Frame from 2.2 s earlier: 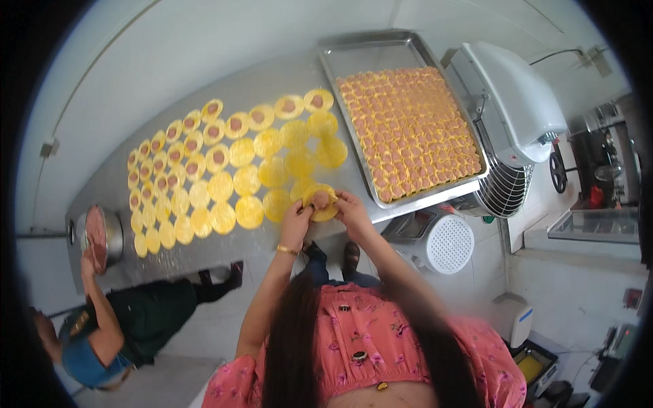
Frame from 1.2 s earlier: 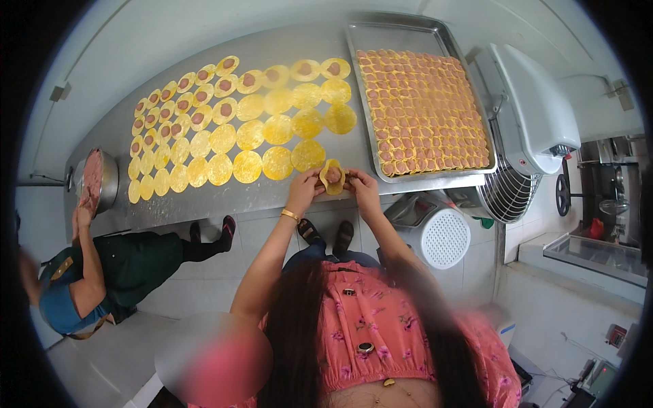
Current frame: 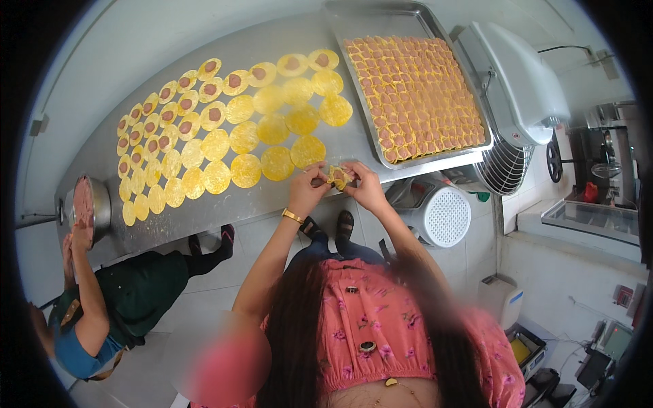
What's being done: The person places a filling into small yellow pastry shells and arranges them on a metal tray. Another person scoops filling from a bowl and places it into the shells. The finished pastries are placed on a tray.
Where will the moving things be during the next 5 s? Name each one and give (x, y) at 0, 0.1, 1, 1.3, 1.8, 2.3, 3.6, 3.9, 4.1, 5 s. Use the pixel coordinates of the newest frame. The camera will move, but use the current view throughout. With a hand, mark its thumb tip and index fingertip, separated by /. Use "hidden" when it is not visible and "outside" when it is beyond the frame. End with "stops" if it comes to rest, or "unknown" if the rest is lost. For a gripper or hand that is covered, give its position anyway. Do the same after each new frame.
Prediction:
yellow pastry wrapper with meat filling: (339, 177) (339, 177) (340, 177) (340, 174) (336, 172) (337, 171) (342, 164) (340, 168) (359, 93) (346, 35)
left hand: (328, 186)/(324, 178) (329, 188)/(325, 181) (337, 188)/(332, 175) (337, 185)/(330, 173) (333, 183)/(328, 173) (335, 181)/(330, 169) (334, 179)/(326, 174) (331, 185)/(325, 176) (325, 187)/(316, 176) (290, 253)/(276, 242)
right hand: (344, 183)/(343, 164) (347, 185)/(347, 166) (349, 183)/(343, 170) (347, 180)/(342, 167) (345, 177)/(337, 167) (345, 175)/(340, 164) (340, 169)/(332, 160) (337, 176)/(332, 168) (342, 110)/(336, 101) (339, 44)/(336, 42)

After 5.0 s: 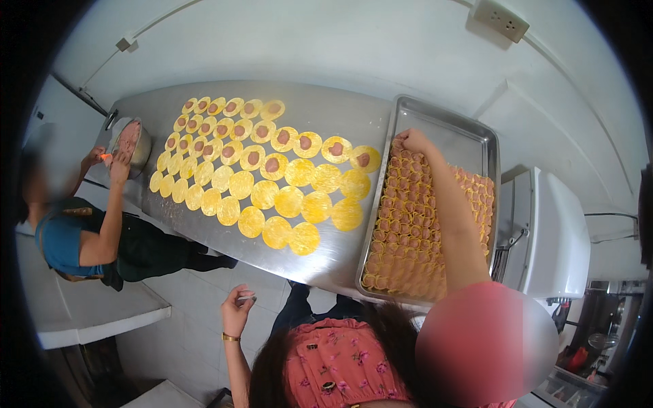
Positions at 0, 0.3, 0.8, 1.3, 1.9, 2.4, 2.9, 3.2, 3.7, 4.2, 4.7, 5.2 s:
yellow pastry wrapper with meat filling: (272, 109) (272, 109) (272, 109) (292, 106) (328, 263) (331, 268) (326, 262) (324, 263) (322, 267) (322, 269) (325, 270) (328, 266)
left hand: (251, 301)/(246, 287) (238, 293)/(234, 279) (214, 296)/(211, 285) (205, 256)/(205, 246) (315, 258)/(322, 253) (318, 266)/(329, 255) (320, 260)/(321, 255) (312, 262)/(315, 254) (315, 269)/(316, 259) (319, 275)/(320, 264) (320, 273)/(322, 263) (324, 268)/(325, 259)
right hand: (396, 143)/(395, 139) (406, 144)/(401, 144) (303, 111)/(306, 105) (302, 103)/(301, 103) (340, 270)/(342, 264) (335, 279)/(342, 267) (329, 274)/(339, 265) (332, 272)/(337, 263) (326, 274)/(329, 261) (327, 278)/(330, 263) (330, 277)/(334, 262) (335, 272)/(338, 258)

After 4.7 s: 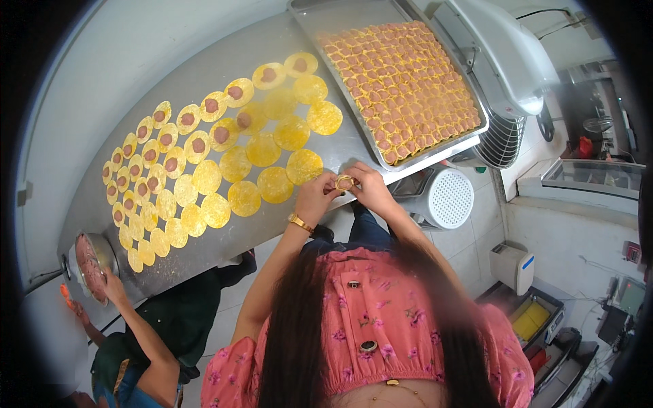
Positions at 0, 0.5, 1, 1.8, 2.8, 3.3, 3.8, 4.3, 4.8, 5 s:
yellow pastry wrapper with meat filling: (344, 183) (344, 177) (341, 173) (339, 171) (323, 33) (323, 39) hidden hidden hidden hidden
yellow pastry wrapper with meat filling: (161, 114) (161, 114) (161, 114) (161, 114) (161, 114) (161, 114) (161, 114) (162, 116) (166, 113) (235, 152)
left hand: (341, 191)/(335, 180) (339, 184)/(333, 175) (338, 184)/(332, 176) (337, 178)/(331, 169) (327, 252)/(320, 243) (325, 240)/(316, 231) (287, 253)/(280, 244) (231, 296)/(226, 288) (198, 189)/(203, 178) (243, 160)/(247, 150)
right hand: (352, 186)/(344, 170) (352, 179)/(345, 163) (351, 176)/(342, 164) (346, 177)/(339, 163) (328, 37)/(323, 35) (327, 39)/(321, 42) (253, 40)/(250, 36) (182, 104)/(182, 101) (203, 93)/(200, 94) (272, 134)/(269, 130)

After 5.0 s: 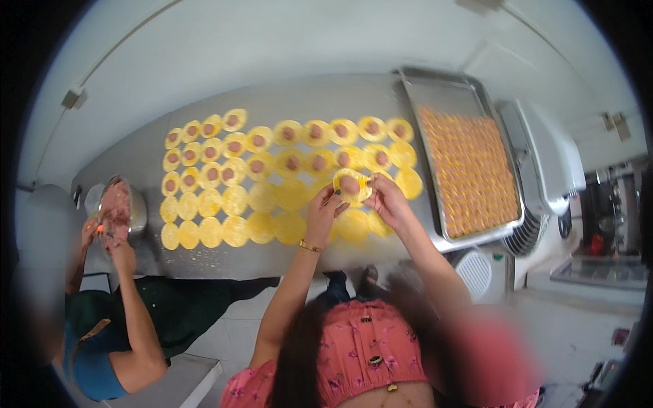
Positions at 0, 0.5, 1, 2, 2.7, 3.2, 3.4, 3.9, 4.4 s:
yellow pastry wrapper with meat filling: (351, 186) (403, 240) (413, 244) (411, 244) (410, 242) (411, 240) (411, 239) (411, 237) (405, 234)
left hand: (336, 193)/(340, 186) (379, 243)/(383, 232) (389, 241)/(388, 237) (392, 249)/(391, 238) (396, 248)/(395, 237) (399, 244)/(394, 236) (396, 244)/(393, 236) (399, 240)/(393, 233) (391, 240)/(389, 234)
right hand: (370, 182)/(368, 177) (407, 241)/(409, 227) (409, 241)/(408, 234) (408, 246)/(406, 235) (408, 245)/(405, 232) (410, 244)/(407, 230) (409, 243)/(408, 230) (408, 241)/(404, 229) (403, 240)/(400, 231)

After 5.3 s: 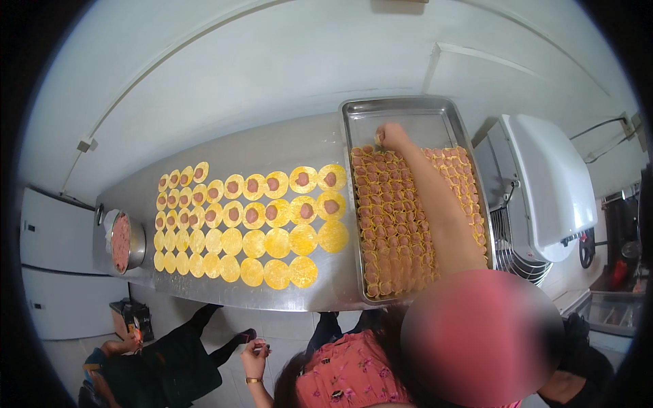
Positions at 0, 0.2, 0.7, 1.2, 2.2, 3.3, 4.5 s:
yellow pastry wrapper with meat filling: (200, 172) (200, 172) (200, 172) (200, 172) (212, 164) (331, 291) (326, 294)
left hand: (265, 345)/(263, 340) (270, 348)/(269, 342) (275, 341)/(273, 335) (257, 334)/(255, 329) (190, 286)/(194, 280) (319, 284)/(323, 280) (320, 293)/(321, 283)
right hand: (382, 139)/(377, 135) (379, 145)/(372, 141) (378, 147)/(373, 144) (377, 127)/(375, 125) (219, 157)/(223, 155) (344, 286)/(351, 277) (344, 295)/(345, 285)

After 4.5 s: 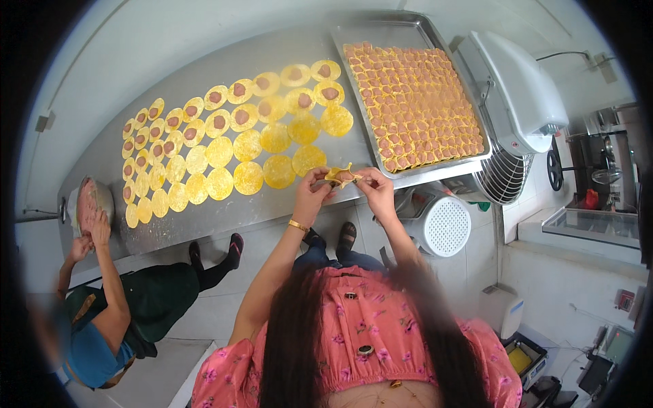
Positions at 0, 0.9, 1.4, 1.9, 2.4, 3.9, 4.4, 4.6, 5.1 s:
yellow pastry wrapper with meat filling: (343, 176) (336, 184) (334, 185) (341, 185) (349, 182) (349, 177) (345, 166) (386, 64) (373, 44)
left hand: (330, 184)/(329, 174) (333, 195)/(330, 181) (331, 195)/(328, 184) (342, 192)/(334, 182) (342, 190)/(339, 179) (344, 188)/(341, 176) (329, 189)/(330, 179) (311, 195)/(309, 185) (301, 254)/(295, 242)
right hand: (356, 184)/(356, 172) (346, 193)/(341, 179) (343, 192)/(338, 178) (347, 193)/(345, 179) (348, 193)/(350, 177) (352, 187)/(351, 170) (349, 172)/(346, 160) (384, 81)/(382, 69) (371, 52)/(365, 49)

